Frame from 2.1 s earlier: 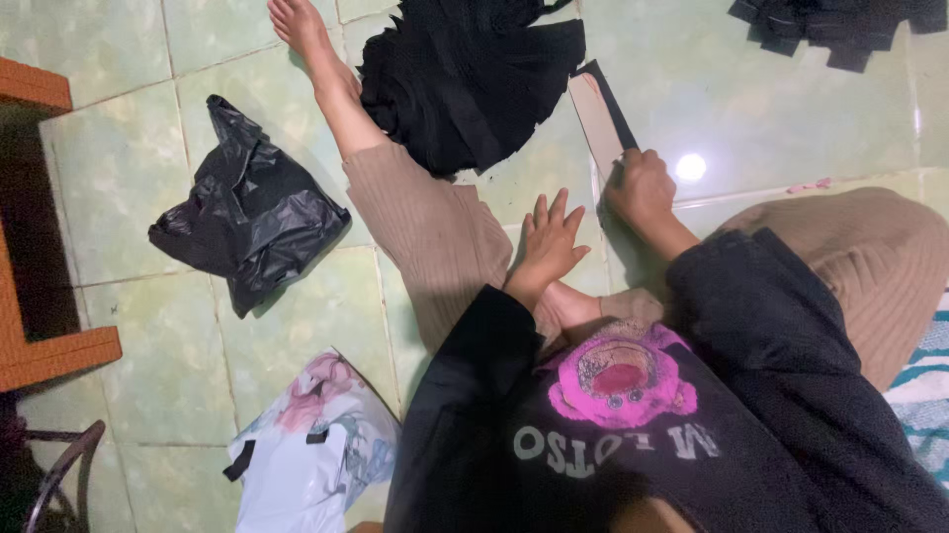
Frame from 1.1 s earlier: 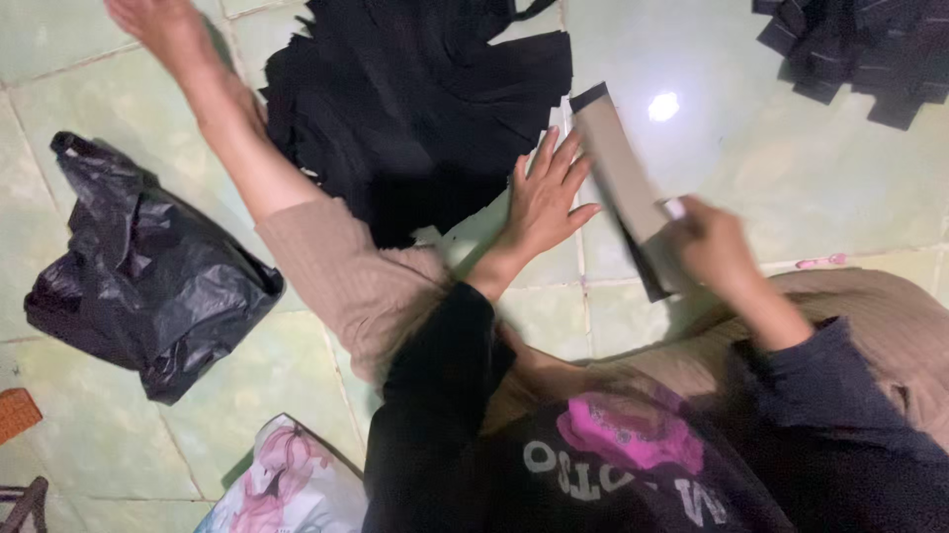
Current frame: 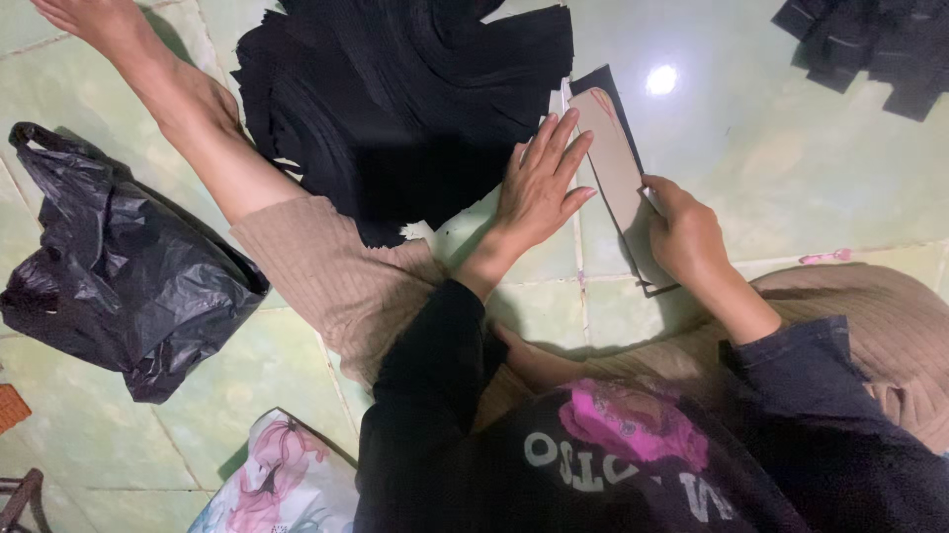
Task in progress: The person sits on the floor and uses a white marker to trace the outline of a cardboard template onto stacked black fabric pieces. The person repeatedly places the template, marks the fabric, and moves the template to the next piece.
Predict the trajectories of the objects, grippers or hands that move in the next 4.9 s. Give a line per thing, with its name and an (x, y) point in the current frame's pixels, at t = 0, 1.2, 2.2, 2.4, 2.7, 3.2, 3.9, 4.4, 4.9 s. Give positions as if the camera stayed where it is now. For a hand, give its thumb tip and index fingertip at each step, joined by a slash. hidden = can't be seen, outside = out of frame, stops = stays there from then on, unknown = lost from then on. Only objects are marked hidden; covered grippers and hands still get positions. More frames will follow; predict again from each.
white marker pen: (654, 200) (654, 187) (653, 190) (652, 188) (650, 183) (708, 120) (666, 23) (642, 25) (668, 23)
left hand: (593, 192)/(588, 133) (607, 200)/(615, 145) (602, 198)/(624, 161) (600, 199)/(622, 160) (601, 210)/(609, 141) (622, 221)/(605, 110) (633, 212)/(614, 88) stops
right hand: (663, 216)/(649, 177) (645, 208)/(653, 171) (644, 209)/(647, 170) (645, 209)/(646, 170) (647, 204)/(648, 166) (696, 129)/(685, 131) (653, 24)/(658, 15) (629, 20)/(635, 17) (656, 16)/(668, 15)

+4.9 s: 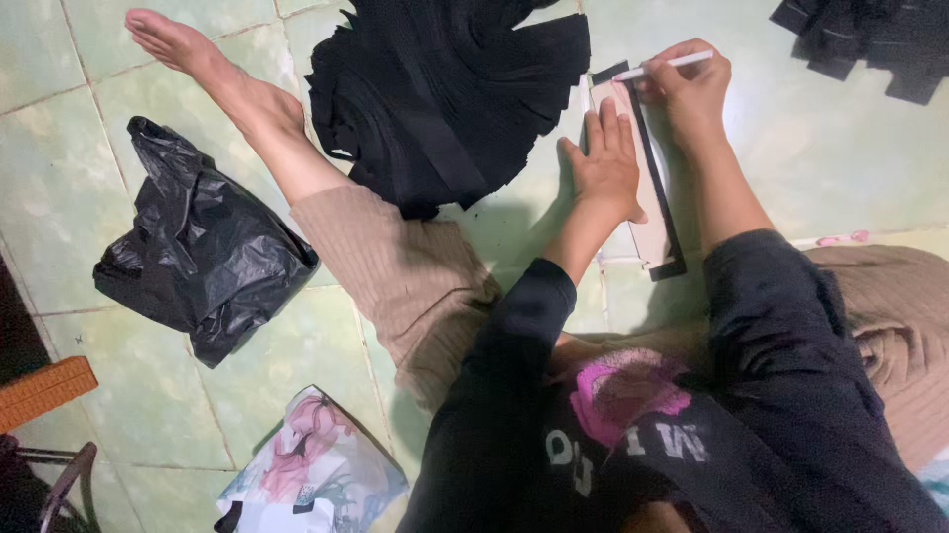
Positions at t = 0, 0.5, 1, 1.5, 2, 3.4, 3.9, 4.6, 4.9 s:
tan cardboard template: (642, 178) (642, 178) (642, 178) (642, 178) (642, 178) (642, 178) (616, 219) (576, 227) (576, 227)
white marker pen: (661, 65) (682, 92) (684, 184) (693, 240) (694, 247) (662, 224) (653, 214) (706, 156) (785, 112)
black fabric strip: (654, 169) (654, 169) (654, 169) (654, 169) (654, 169) (654, 169) (643, 199) (700, 117) (768, 71)
left hand: (640, 224)/(617, 115) (644, 220)/(624, 111) (641, 219)/(624, 116) (638, 213)/(612, 123) (644, 248)/(623, 153) (639, 252)/(648, 170) (640, 289)/(632, 213) (592, 267)/(583, 212) (577, 257)/(565, 202)
right hand: (650, 59)/(660, 59) (668, 85)/(670, 85) (673, 185)/(681, 179) (680, 240)/(686, 233) (680, 246)/(687, 241) (672, 229)/(670, 219) (666, 226)/(664, 218) (717, 162)/(718, 142) (786, 122)/(794, 100)

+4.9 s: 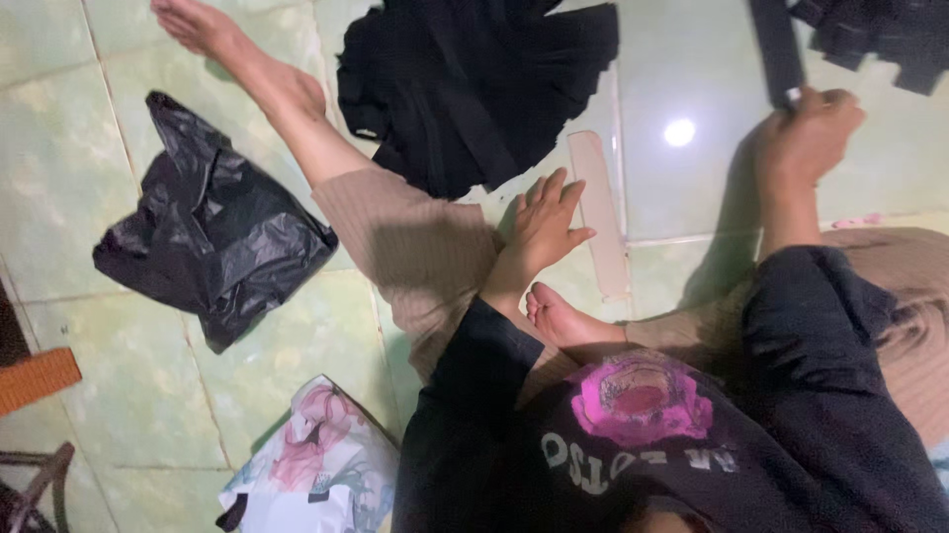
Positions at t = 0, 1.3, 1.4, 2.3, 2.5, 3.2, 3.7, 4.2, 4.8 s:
tan cardboard template: (598, 213) (598, 213) (598, 213) (598, 213) (598, 213) (598, 213) (598, 213) (598, 213) (603, 236)
white marker pen: (793, 96) (482, 165) (481, 169) (543, 105) (574, 134) (644, 283) (672, 275) (660, 212) (621, 236)
black fabric strip: (780, 56) (763, 108) stops
black fabric strip: hidden hidden hidden (457, 146) (465, 151) (650, 246) (701, 199) (714, 162) (697, 124)
left hand: (592, 233)/(581, 180) (435, 157)/(422, 135) (439, 157)/(425, 135) (491, 158)/(470, 131) (511, 151)/(496, 126) (628, 190)/(624, 161) (645, 212)/(650, 162) (603, 225)/(593, 160) (600, 218)/(579, 185)
right hand: (794, 106)/(803, 85) (492, 169)/(478, 132) (491, 175)/(475, 133) (527, 132)/(522, 111) (566, 155)/(559, 141) (661, 294)/(639, 279) (683, 289)/(664, 271) (678, 223)/(667, 195) (625, 262)/(613, 227)

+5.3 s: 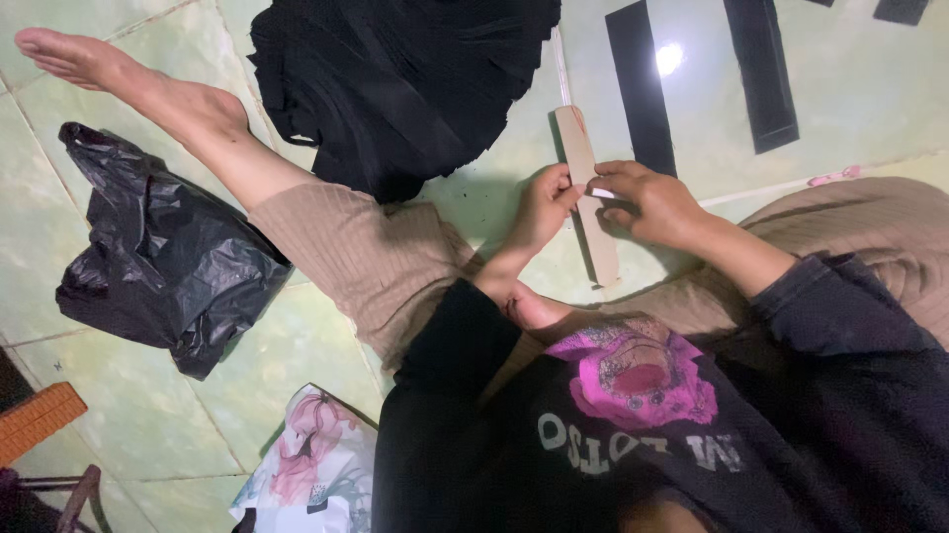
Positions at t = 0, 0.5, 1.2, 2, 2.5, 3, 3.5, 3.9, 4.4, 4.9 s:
tan cardboard template: (586, 197) (603, 164) (620, 135) (638, 88) (650, 75) (631, 87) stops
white marker pen: (607, 194) (631, 162) (640, 142) (657, 94) (675, 78) (656, 86) (655, 85) (651, 86) (664, 89) (667, 92)
left hand: (584, 185)/(585, 170) (581, 180)/(585, 168) (586, 187)/(585, 166) (602, 135)/(589, 78) (621, 68)/(616, 4) (582, 28)/outside (622, 34)/outside (623, 35)/outside (621, 43)/outside (606, 53)/outside
right hand: (609, 218)/(594, 184) (627, 181)/(620, 140) (654, 157)/(627, 125) (655, 114)/(658, 69) (668, 100)/(680, 55) (655, 104)/(657, 65) (651, 103)/(651, 68) (649, 103)/(650, 69) (665, 102)/(664, 77) (656, 111)/(672, 85)

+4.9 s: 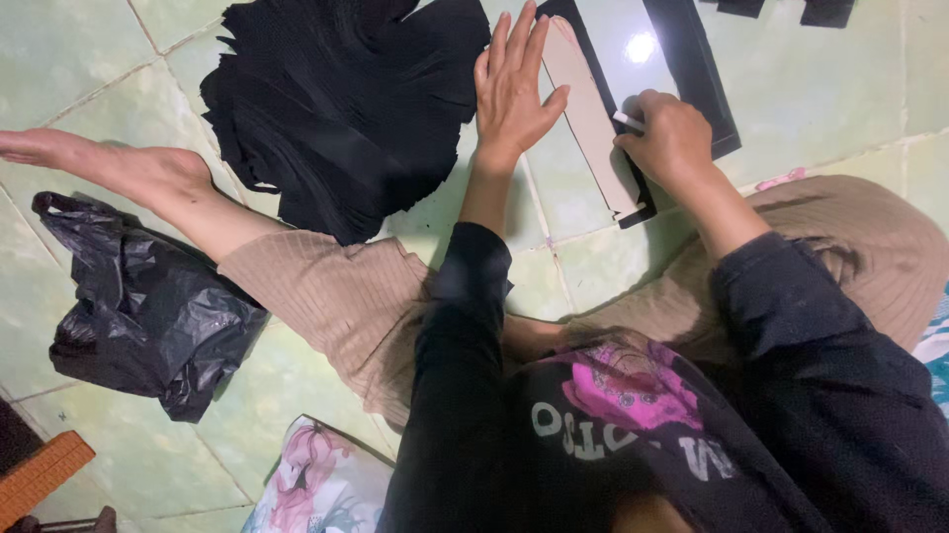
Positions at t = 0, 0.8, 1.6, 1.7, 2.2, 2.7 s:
left hand: (564, 87)/(543, 16) (575, 106)/(558, 26) (560, 96)/(556, 40) (560, 95)/(556, 38) (576, 103)/(559, 36) (591, 148)/(572, 62)

